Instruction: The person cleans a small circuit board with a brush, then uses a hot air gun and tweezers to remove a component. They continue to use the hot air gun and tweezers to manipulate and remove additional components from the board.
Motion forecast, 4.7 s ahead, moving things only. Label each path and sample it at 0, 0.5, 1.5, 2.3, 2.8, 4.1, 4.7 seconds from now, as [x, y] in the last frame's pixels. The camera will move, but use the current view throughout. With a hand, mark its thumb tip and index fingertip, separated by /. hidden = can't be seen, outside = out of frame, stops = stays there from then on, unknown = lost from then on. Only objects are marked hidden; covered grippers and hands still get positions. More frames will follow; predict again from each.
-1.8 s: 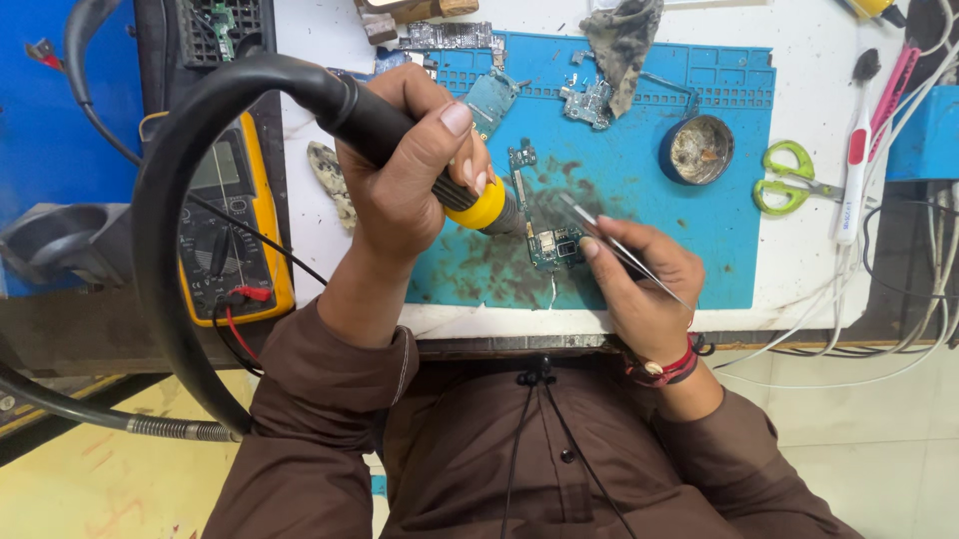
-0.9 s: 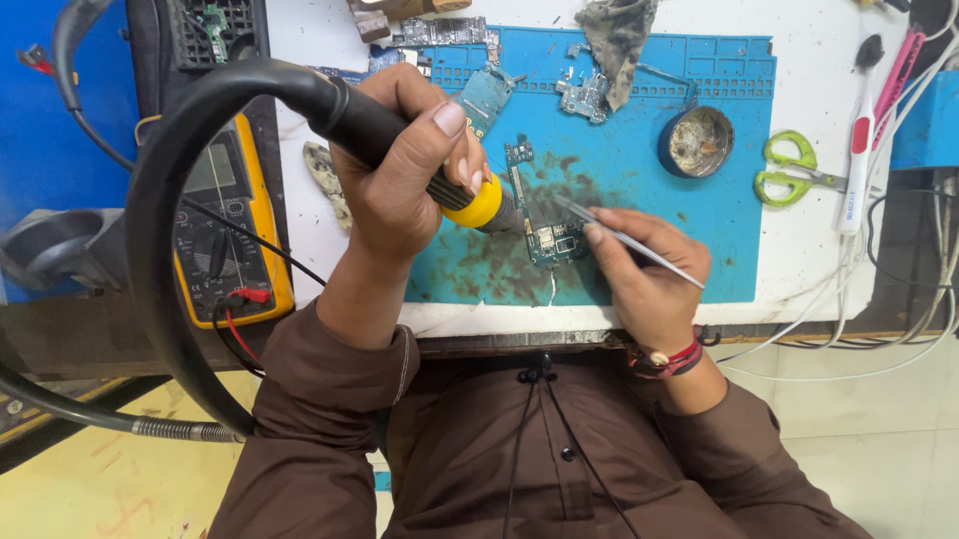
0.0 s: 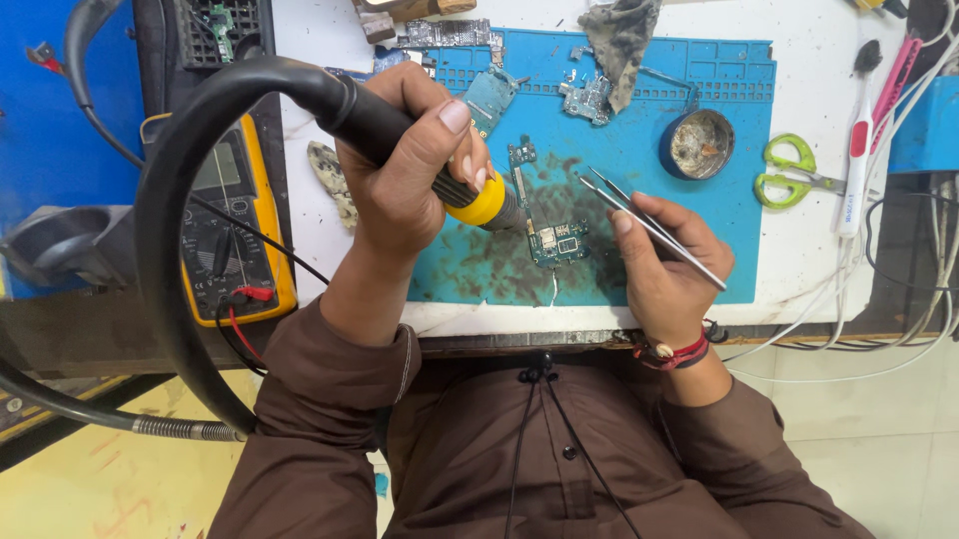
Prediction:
metal tweezers: [655, 229] [644, 250] [616, 269] stops
right hand: [624, 218]/[636, 198] [611, 233]/[624, 224] [579, 255]/[592, 246] stops

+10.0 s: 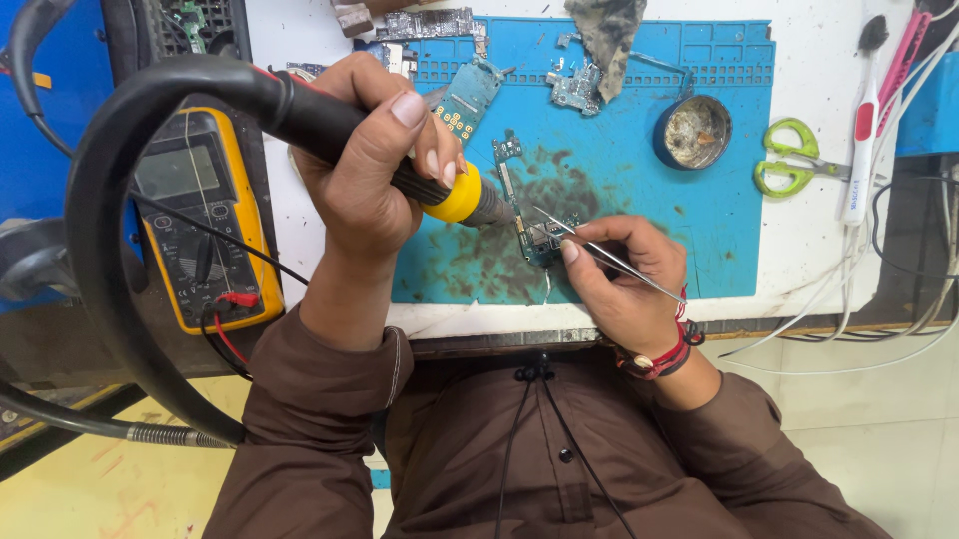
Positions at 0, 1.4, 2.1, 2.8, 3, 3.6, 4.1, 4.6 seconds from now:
black and yellow hot air gun: [375, 144] [62, 286] [85, 303] stops
metal tweezers: [607, 255] [618, 255] [606, 266] [666, 237] [656, 223] [645, 227] [650, 229] [659, 236]
small L-shaped green circuit board: [533, 231] [533, 232] [524, 235] [515, 241] [511, 241] [514, 236] stops
left hand: [403, 101]/[400, 140] [54, 364]/[139, 320] [517, 321]/[487, 303] [545, 288]/[473, 236] [544, 284]/[472, 236] [544, 281]/[473, 237] [543, 282]/[473, 237] [527, 276]/[467, 231]
right hand: [569, 244]/[583, 233] [585, 246]/[597, 233] [574, 271]/[578, 242] [633, 228]/[641, 195] [625, 220]/[640, 184] [613, 219]/[619, 188] [618, 218]/[623, 192] [621, 223]/[626, 202]

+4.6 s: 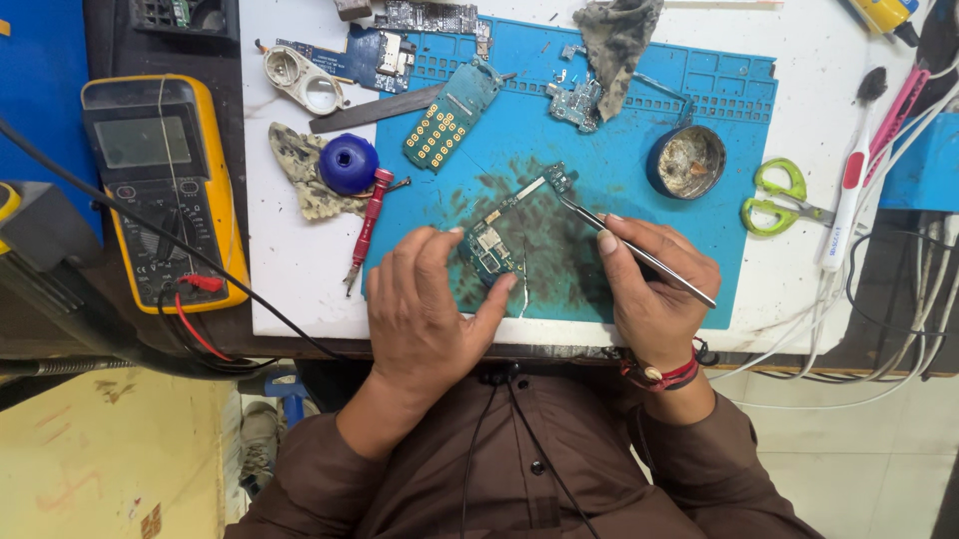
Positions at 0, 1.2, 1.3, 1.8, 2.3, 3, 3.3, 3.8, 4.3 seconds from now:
metal tweezers: [640, 252] [638, 297] [638, 296] [632, 298] [630, 299] [678, 302] [689, 308] [686, 310] [697, 298]
small L-shaped green circuit board: [496, 232] [497, 221] [497, 221] [497, 221] [496, 219] [499, 224] [542, 364] [513, 285] [488, 213]
left hand: [507, 279]/[451, 229] [492, 279]/[438, 221] [492, 279]/[438, 219] [491, 278]/[441, 214] [489, 276]/[466, 184] [504, 282]/[456, 224] [516, 393]/[444, 366] [528, 424]/[467, 407] [494, 342]/[439, 274]
right hand: [604, 235]/[611, 215] [608, 278]/[610, 262] [607, 278]/[609, 261] [602, 282]/[605, 263] [599, 282]/[602, 264] [653, 287]/[661, 272] [667, 296]/[670, 283] [665, 295]/[669, 281] [680, 287]/[692, 269]

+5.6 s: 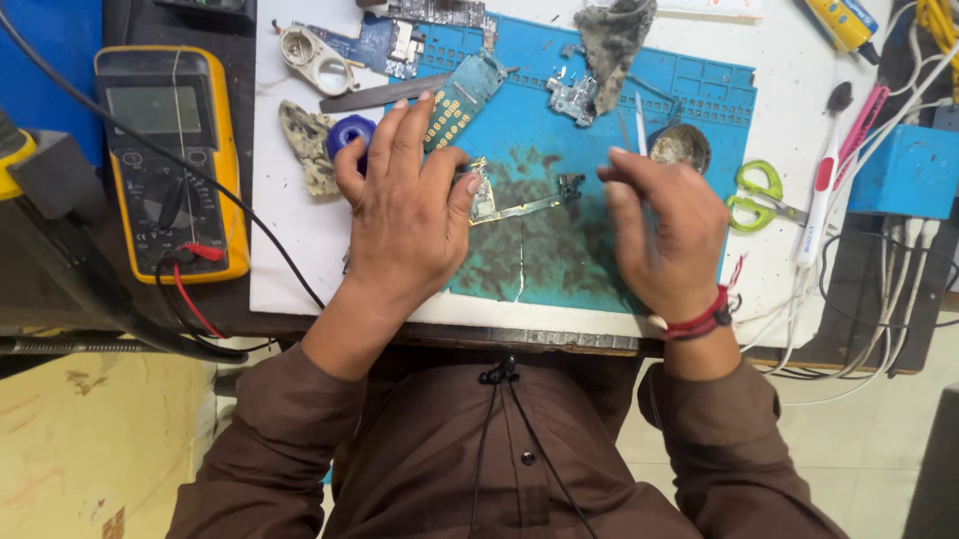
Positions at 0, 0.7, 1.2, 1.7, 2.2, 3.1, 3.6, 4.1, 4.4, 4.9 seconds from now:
metal tweezers: [643, 157] [639, 270] [643, 284] [634, 281] [637, 281] [590, 273] stops
left hand: [476, 178]/[461, 164] [464, 241]/[441, 199] [468, 241]/[450, 198] [487, 239]/[458, 186] [493, 234]/[466, 167] [493, 261]/[489, 243] [496, 264]/[490, 243] [500, 265]/[494, 245] [511, 272]/[500, 243] [515, 271]/[501, 246]
right hand: [613, 186]/[613, 157] [618, 267]/[635, 240] [617, 271]/[627, 252] [604, 269]/[611, 250] [607, 269]/[615, 252] [557, 269]/[563, 252] stops

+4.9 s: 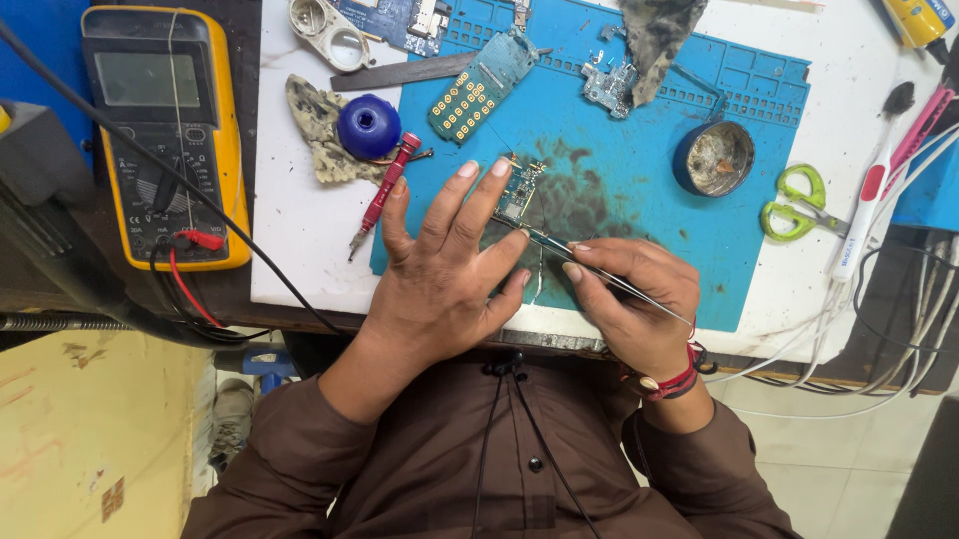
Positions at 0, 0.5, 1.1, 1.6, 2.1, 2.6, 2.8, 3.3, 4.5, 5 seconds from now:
black and yellow hot air gun: [18, 208] [18, 208] [18, 208] [18, 208] [18, 208] [18, 208] [18, 208] [18, 208] [6, 433] [374, 312]
metal tweezers: [607, 273] [623, 295] [794, 229] [788, 208] [790, 206] [789, 204] [794, 204] [774, 223] [730, 241] [638, 281]
left hand: [529, 271]/[515, 243] [523, 277]/[528, 262] [542, 308]/[494, 294] [532, 284]/[501, 282] [532, 284]/[503, 279] [531, 284]/[504, 278] [531, 282]/[504, 276] [310, 294]/[339, 258] outside/[66, 462] [456, 279]/[414, 304]
right hand: [572, 270]/[581, 251] [578, 289]/[590, 269] [769, 209]/[787, 198] [763, 185]/[780, 175] [764, 183]/[784, 170] [763, 183]/[781, 169] [772, 185]/[790, 172] [751, 207]/[774, 192] [698, 223]/[722, 206] [607, 276]/[620, 255]

